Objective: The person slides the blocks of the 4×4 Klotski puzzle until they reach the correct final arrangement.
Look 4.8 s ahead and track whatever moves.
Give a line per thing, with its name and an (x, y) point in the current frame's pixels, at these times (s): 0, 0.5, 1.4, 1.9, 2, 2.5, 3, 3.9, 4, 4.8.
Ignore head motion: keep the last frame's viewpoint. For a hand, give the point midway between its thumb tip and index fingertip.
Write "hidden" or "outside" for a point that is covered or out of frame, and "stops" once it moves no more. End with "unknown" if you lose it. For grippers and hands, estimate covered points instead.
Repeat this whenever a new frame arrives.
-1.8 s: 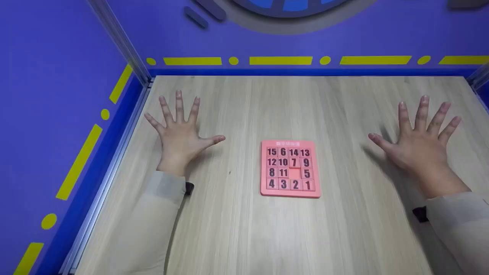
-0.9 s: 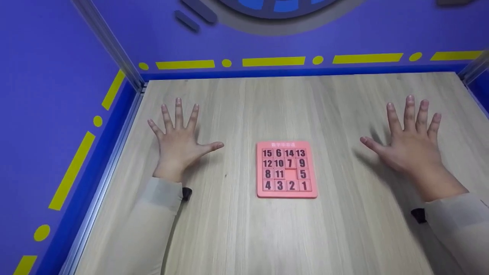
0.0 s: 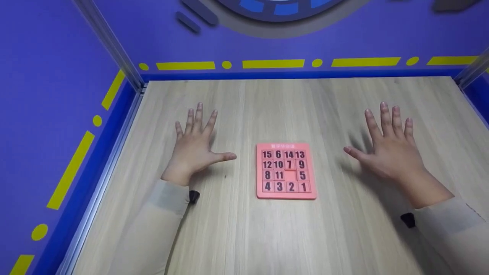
pink tile number 11: (279, 176) (279, 176) (279, 176) (279, 176) (279, 176) (279, 176) (279, 176) (280, 175) (280, 175) (292, 175)
left hand: (228, 136) (241, 144) (257, 156) (260, 163) (261, 164) (266, 168) (265, 172) unknown
right hand: (359, 132) (351, 134) (330, 146) (314, 160) (312, 162) (300, 177) (290, 190) (287, 197) (288, 197) (297, 196)

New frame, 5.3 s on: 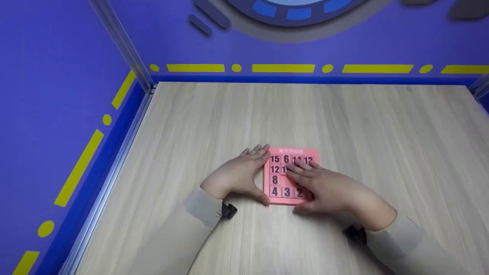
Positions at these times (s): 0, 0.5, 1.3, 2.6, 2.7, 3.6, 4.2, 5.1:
pink tile number 10: (286, 170) (286, 170) (286, 171) (286, 171) (286, 171) (287, 173) (287, 181) (287, 181)

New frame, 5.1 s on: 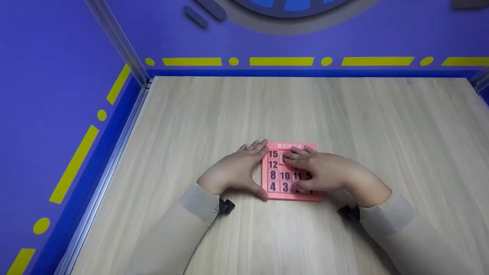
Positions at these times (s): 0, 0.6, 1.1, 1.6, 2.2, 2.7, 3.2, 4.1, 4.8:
pink tile number 15: (273, 154) (273, 154) (273, 154) (277, 154) (285, 155) stops
pink tile number 12: (273, 164) (273, 164) (273, 164) (273, 164) (273, 164) (273, 163) (273, 155) stops
pink tile number 8: (273, 175) (273, 175) (273, 175) (273, 175) (273, 175) (273, 175) (273, 175) (273, 174) (273, 164)
right hand: (291, 175) (291, 181) (281, 173) (280, 171) (288, 173) (279, 182) (281, 175) (282, 194) (282, 184)

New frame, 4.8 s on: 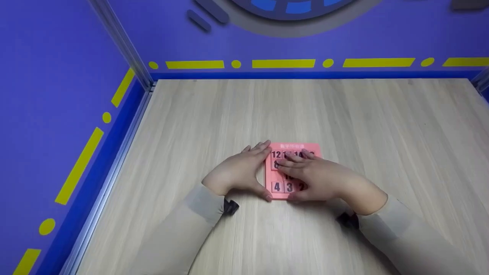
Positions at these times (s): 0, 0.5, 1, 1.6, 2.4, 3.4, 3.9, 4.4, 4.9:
pink tile number 4: (277, 187) (277, 187) (277, 186) (276, 176) stops
pink tile number 3: (290, 187) hidden hidden hidden (288, 187) (277, 187) stops
pink tile number 2: (302, 187) hidden hidden hidden hidden hidden (301, 187) (290, 187) (289, 187)
right hand: (286, 185) (286, 199) (286, 209) (286, 195) (297, 206) (290, 205) (307, 204) (299, 208) (308, 205)

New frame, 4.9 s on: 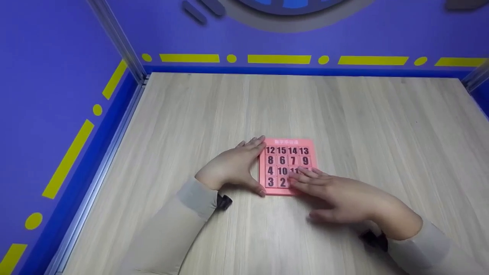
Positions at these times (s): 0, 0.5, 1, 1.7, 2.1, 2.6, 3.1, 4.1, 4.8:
pink tile number 1: hidden (301, 183) (291, 183) (304, 184) stops
pink tile number 5: (306, 171) (306, 171) (306, 171) (306, 171) (307, 172) (307, 178) (310, 185) (314, 181) (314, 181)
pink tile number 9: (306, 161) (306, 161) (306, 161) (306, 161) (306, 161) (306, 161) (306, 161) (306, 161) (307, 171)
right hand: (302, 200) (318, 201) (308, 204) (313, 187) (314, 187) (315, 191) (316, 196) (311, 177) (312, 185)

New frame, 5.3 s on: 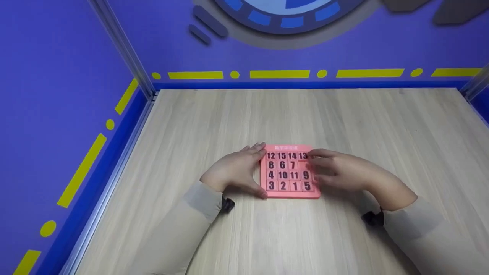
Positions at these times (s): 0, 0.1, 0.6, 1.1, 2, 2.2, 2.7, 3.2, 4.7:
pink tile number 14: (293, 156) (293, 156) (293, 156) (293, 156) (290, 150) (291, 149) (300, 148) hidden hidden
right hand: (312, 172) (311, 169) (308, 161) (309, 165) (294, 159) (294, 161) (300, 160) (294, 160) (285, 159)

